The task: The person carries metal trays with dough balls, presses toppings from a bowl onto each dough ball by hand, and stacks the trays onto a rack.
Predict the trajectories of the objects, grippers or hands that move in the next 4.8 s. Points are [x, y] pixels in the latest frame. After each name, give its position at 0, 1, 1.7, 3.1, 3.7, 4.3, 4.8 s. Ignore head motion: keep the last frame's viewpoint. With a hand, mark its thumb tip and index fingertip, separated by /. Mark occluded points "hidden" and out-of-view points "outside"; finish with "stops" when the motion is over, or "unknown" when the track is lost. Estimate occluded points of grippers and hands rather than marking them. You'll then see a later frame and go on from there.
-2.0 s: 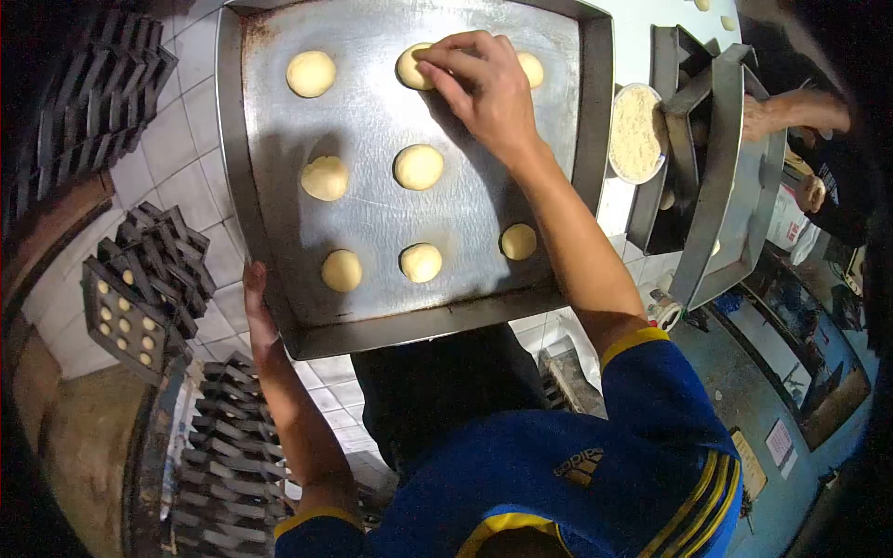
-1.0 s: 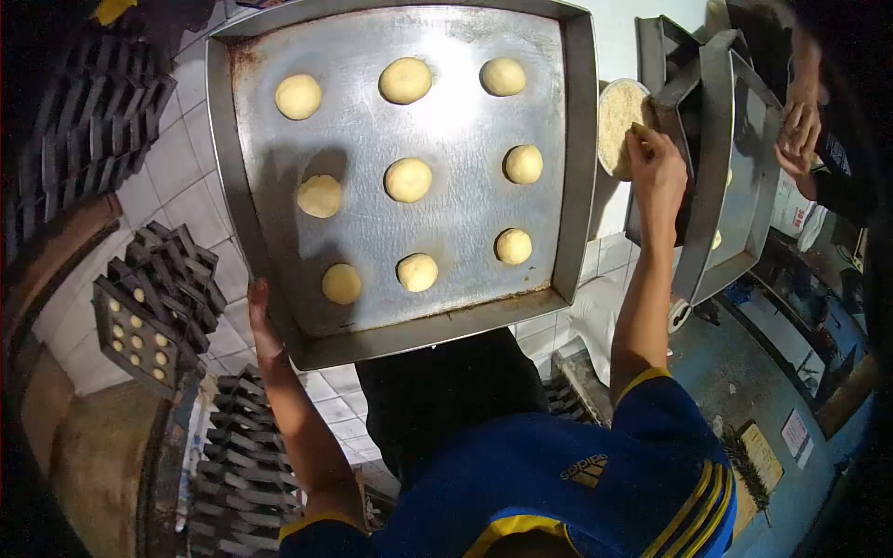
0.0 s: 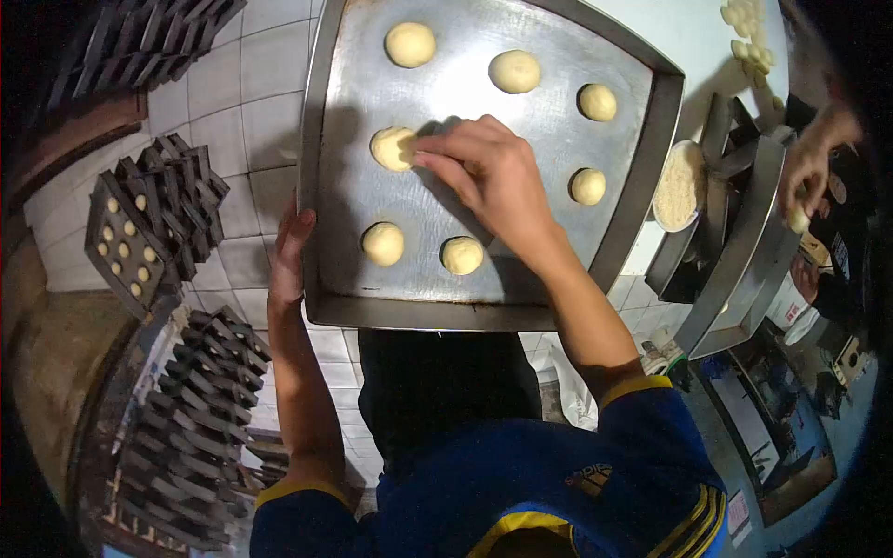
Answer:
metal tray with nine dough balls: [486, 162] [488, 161] [482, 162] [488, 159] [478, 165] [461, 163] [465, 164]
left hand: [292, 217]/[302, 202] [291, 228]/[294, 208] [303, 211]/[301, 194] [312, 214]/[304, 195] [291, 222]/[292, 209] [287, 217]/[307, 199] [292, 215]/[303, 197]
right hand: [431, 163]/[427, 149] [430, 193]/[431, 117] [687, 191]/[694, 185] [385, 90]/[395, 19] [704, 191]/[709, 186] [691, 191]/[693, 186] [672, 160]/[670, 151]

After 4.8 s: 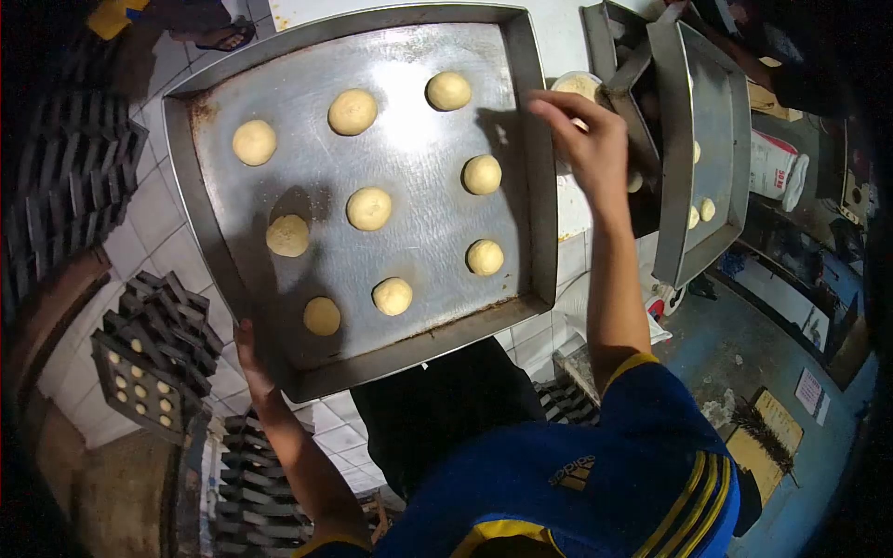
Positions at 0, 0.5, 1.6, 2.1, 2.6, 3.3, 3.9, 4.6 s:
metal tray with nine dough balls: [368, 206] [369, 208] [360, 208] [357, 207] [359, 207] [357, 201] [370, 203] [348, 250]
left hand: [240, 322]/[248, 299] [239, 324]/[250, 299] [235, 324]/[247, 304] [231, 326]/[244, 303] [229, 324]/[248, 300] [228, 324]/[238, 302] [244, 310]/[254, 290] [247, 313]/[262, 286]
right hand: [540, 107]/[537, 98] [457, 106]/[447, 85] [584, 137]/[589, 130] [557, 156]/[554, 148] [496, 194]/[497, 175] [582, 136]/[586, 126] [481, 228]/[477, 211] [341, 351]/[314, 336]

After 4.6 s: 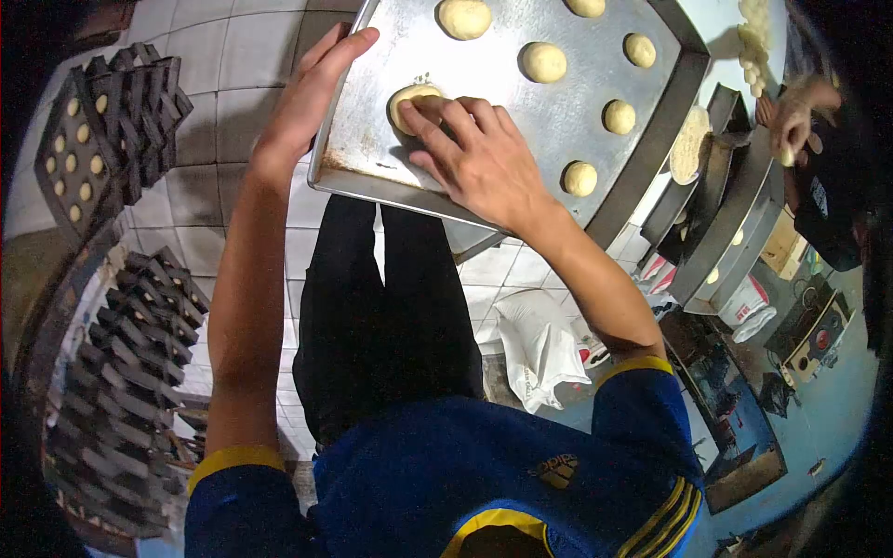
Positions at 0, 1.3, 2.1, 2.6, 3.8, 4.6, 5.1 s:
metal tray with nine dough balls: [540, 63] [528, 60] [528, 61] [530, 59] [522, 58] [512, 56] [510, 55]
left hand: [364, 32]/[379, 37] [355, 34]/[371, 44] [357, 32]/[372, 42] [361, 29]/[375, 45] [358, 29]/[369, 45] [345, 31]/[354, 44] [344, 30]/[355, 47]
right hand: [427, 155]/[414, 114] [695, 161]/[697, 156] [522, 179]/[508, 149] [518, 194]/[517, 140] [701, 149]/[706, 146] [596, 199]/[602, 191] [559, 200]/[610, 171]

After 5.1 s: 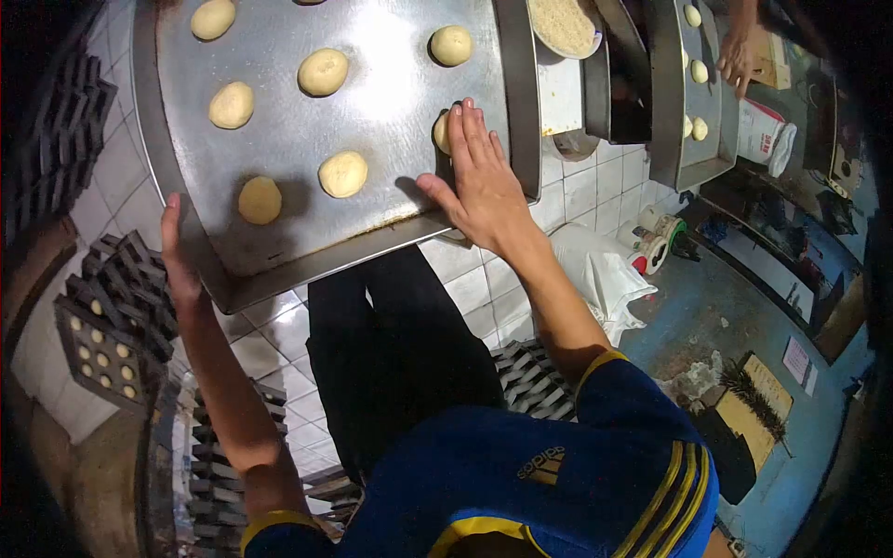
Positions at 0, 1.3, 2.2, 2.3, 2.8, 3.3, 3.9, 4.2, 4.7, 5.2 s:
metal tray with nine dough balls: [325, 73] [192, 307] [95, 371] stops
stained metal tray with nine dough balls: hidden hidden hidden hidden outside outside outside outside [121, 196] [299, 55]
left hand: [167, 198]/[195, 187] [244, 432]/[247, 413] [137, 404]/[135, 393] [137, 405]/[136, 396] outside outside outside outside [186, 464]/[180, 451] [185, 246]/[186, 217]
right hand: [423, 181]/[465, 109] [533, 21]/[474, 4] [95, 367]/[120, 352] [106, 369]/[131, 355] [279, 298]/[287, 283] [156, 437]/[161, 415] [207, 483]/[210, 460] [220, 498]/[218, 473] [659, 161]/[638, 137] [627, 15]/[629, 11]

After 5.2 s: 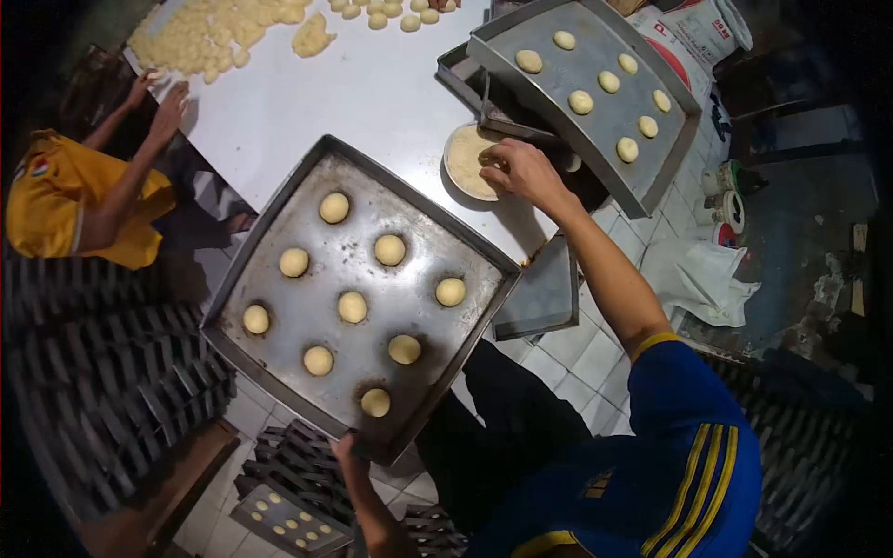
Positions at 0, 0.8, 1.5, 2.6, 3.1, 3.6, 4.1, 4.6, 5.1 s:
stained metal tray with nine dough balls: [354, 304] [368, 296] stops
left hand: [350, 437]/[343, 422] [351, 419]/[340, 404] [352, 413]/[339, 400] [343, 411]/[336, 400] stops
right hand: [487, 172]/[489, 160] [391, 267]/[392, 262] [353, 333]/[328, 311] [441, 187]/[446, 180] [327, 207]/[323, 202] [326, 238]/[311, 197] [424, 166]/[422, 154] [448, 171]/[454, 163] [389, 246]/[388, 238]

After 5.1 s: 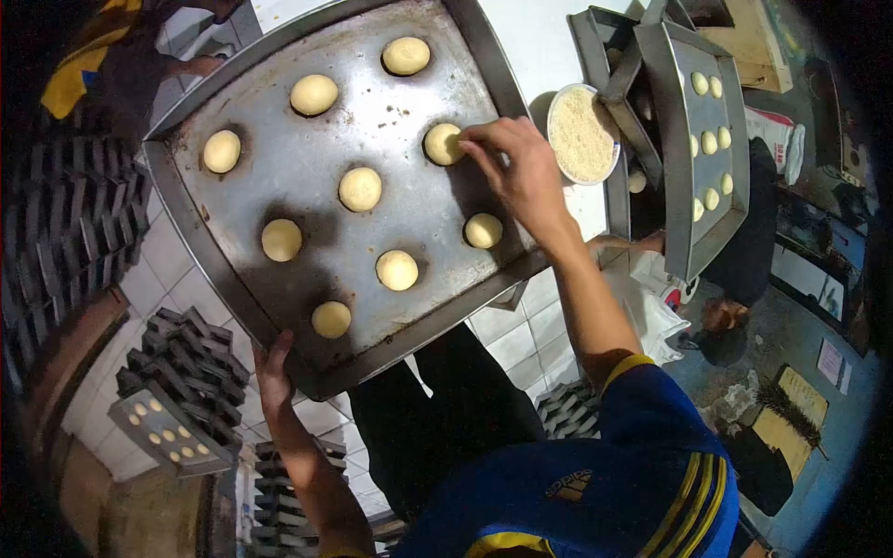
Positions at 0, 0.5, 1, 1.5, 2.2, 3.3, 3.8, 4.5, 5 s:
stained metal tray with nine dough balls: [359, 190] [359, 189] [359, 188] [366, 185] [364, 186] [362, 187] [363, 192] [342, 203] [347, 199]
right hand: [473, 147]/[475, 137] [437, 184]/[440, 130] [584, 138]/[590, 124] [582, 119]/[579, 114] [315, 101]/[307, 89] [579, 141]/[584, 133] [287, 229]/[291, 213] [211, 171]/[206, 164] [200, 204]/[189, 144]

